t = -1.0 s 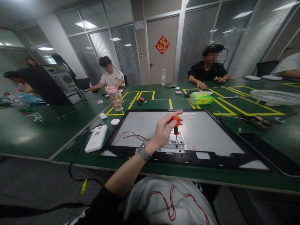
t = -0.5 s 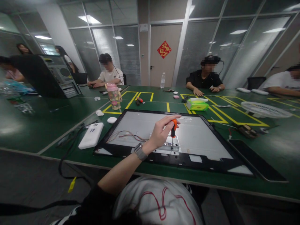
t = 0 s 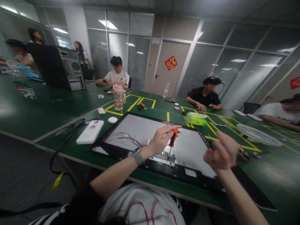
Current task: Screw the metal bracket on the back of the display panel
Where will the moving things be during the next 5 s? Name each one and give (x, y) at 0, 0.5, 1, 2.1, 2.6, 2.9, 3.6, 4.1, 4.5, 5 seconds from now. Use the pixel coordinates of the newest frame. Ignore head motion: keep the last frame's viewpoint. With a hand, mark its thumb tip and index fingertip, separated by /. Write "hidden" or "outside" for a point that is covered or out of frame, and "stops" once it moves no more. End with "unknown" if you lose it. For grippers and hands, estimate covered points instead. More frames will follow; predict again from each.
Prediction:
right hand: (196, 146)/(196, 137) (173, 156)/(170, 143) (175, 162)/(170, 146) stops

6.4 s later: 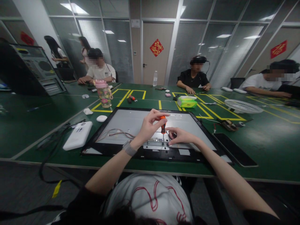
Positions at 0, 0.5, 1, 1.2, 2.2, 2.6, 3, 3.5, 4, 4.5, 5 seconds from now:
left hand: (166, 120)/(170, 115) (162, 115)/(168, 115) (162, 115)/(167, 114) (163, 116)/(167, 115) (164, 118)/(168, 116) (166, 119)/(168, 117) (162, 116)/(168, 115) (164, 117)/(167, 115) (159, 114)/(164, 112) (165, 122)/(168, 113) (167, 126)/(170, 114)

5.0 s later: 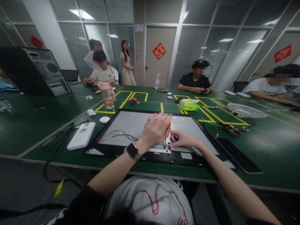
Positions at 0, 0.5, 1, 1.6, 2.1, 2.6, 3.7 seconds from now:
orange and black screwdriver: (168, 128) (170, 130) (171, 132) (169, 135) (167, 132) (165, 128) (163, 130)
left hand: (169, 129)/(172, 117) (172, 133)/(176, 119) (173, 137)/(178, 123) (171, 136)/(175, 124) (169, 136)/(172, 122) (167, 134)/(170, 117) (162, 126)/(168, 120)

